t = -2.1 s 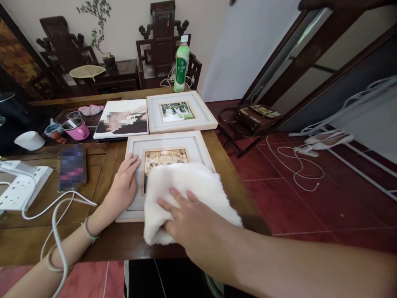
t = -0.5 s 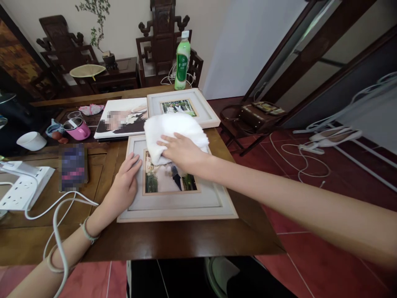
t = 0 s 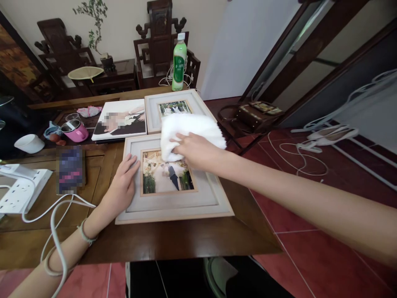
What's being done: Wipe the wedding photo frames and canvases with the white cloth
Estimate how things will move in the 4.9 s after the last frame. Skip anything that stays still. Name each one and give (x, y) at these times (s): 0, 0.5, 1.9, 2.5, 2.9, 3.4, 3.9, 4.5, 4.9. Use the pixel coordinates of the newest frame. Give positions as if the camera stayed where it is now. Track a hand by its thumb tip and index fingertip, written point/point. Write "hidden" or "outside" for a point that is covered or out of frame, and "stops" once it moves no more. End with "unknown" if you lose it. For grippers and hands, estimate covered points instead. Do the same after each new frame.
white fluffy cloth: (191, 134) (176, 132) (189, 137) (203, 198) (195, 132) (194, 190) (199, 134) (180, 142) (156, 142)
left hand: (131, 177)/(143, 162) (131, 177)/(144, 163) (131, 175)/(141, 161) (131, 175)/(141, 160) (130, 175)/(141, 161) (131, 175)/(140, 160) (131, 176)/(142, 160) (134, 174)/(141, 158) (132, 172)/(133, 151)
right hand: (186, 153)/(177, 157) (177, 150)/(168, 154) (189, 161)/(172, 158) (198, 238)/(185, 240) (196, 153)/(176, 148) (233, 218)/(182, 215) (205, 152)/(185, 153) (181, 163)/(157, 156) (141, 166)/(135, 163)

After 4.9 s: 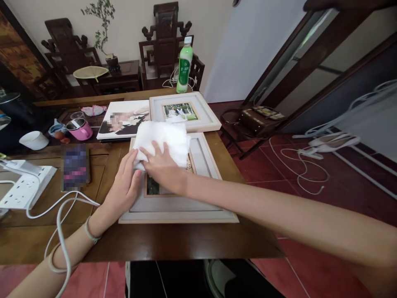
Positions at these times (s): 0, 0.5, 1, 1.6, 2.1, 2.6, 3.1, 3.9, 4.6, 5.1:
white fluffy cloth: (163, 142) (173, 177) (168, 183) (166, 200) (205, 165) (158, 135) (213, 132) (215, 136) (226, 173) (216, 154)
left hand: (139, 171)/(140, 150) (138, 169)/(142, 154) (139, 167)/(143, 157) (137, 166)/(141, 158) (144, 177)/(152, 168) (138, 181)/(155, 172) (135, 180)/(151, 169) (136, 180)/(150, 167) (138, 176)/(147, 164) (136, 174)/(147, 163)
right hand: (147, 166)/(140, 162) (172, 213)/(156, 212) (153, 218)/(146, 217) (144, 239)/(142, 233) (204, 193)/(181, 191) (156, 153)/(146, 156) (215, 150)/(199, 157) (218, 156)/(195, 157) (227, 199)/(205, 201) (204, 180)/(191, 177)

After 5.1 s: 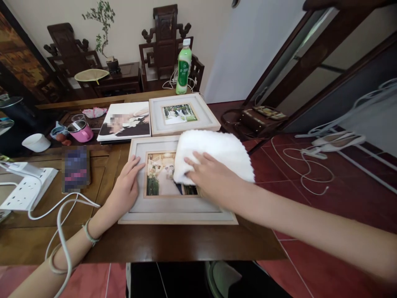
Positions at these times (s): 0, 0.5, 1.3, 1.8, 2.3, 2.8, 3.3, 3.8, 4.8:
white fluffy cloth: (214, 156) (199, 152) (185, 168) (161, 141) (193, 186) (191, 198) (218, 194) (238, 190) (154, 138)
left hand: (135, 176)/(146, 165) (140, 176)/(147, 164) (138, 177)/(145, 164) (140, 174)/(137, 151) (140, 174)/(143, 159) (136, 175)/(145, 163) (137, 175)/(147, 164) stops
right hand: (202, 181)/(189, 178) (191, 175)/(174, 169) (183, 196)/(163, 191) (145, 167)/(140, 164) (172, 230)/(163, 222) (167, 234)/(166, 230) (194, 225)/(191, 229) (222, 222)/(221, 232) (158, 154)/(144, 161)

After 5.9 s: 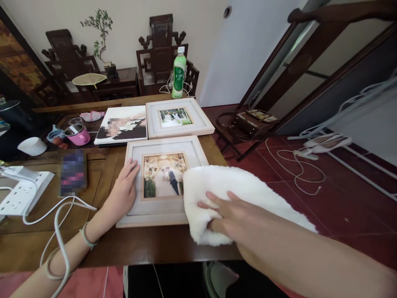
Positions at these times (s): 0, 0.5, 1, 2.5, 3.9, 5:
white fluffy cloth: (236, 200) (207, 147) (204, 198) (195, 158) (173, 167) (170, 160)
right hand: (236, 233)/(215, 241) (205, 167)/(187, 167) (222, 213)/(199, 222) (188, 182)/(172, 177) (173, 191)/(153, 189) (164, 183)/(151, 182)

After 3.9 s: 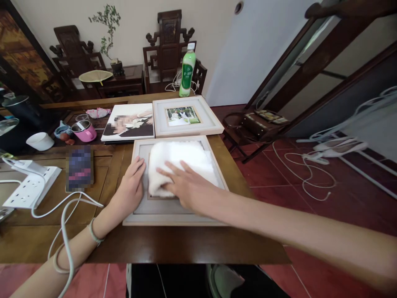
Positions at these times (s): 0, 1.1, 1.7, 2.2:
white fluffy cloth: (182, 166) (179, 159) (204, 139) hidden
left hand: (140, 178)/(149, 163) (145, 175)/(148, 159) (145, 179)/(145, 159) (140, 175)/(135, 154)
right hand: (182, 190)/(161, 187) (173, 183)/(159, 181) (198, 159)/(186, 161) unknown

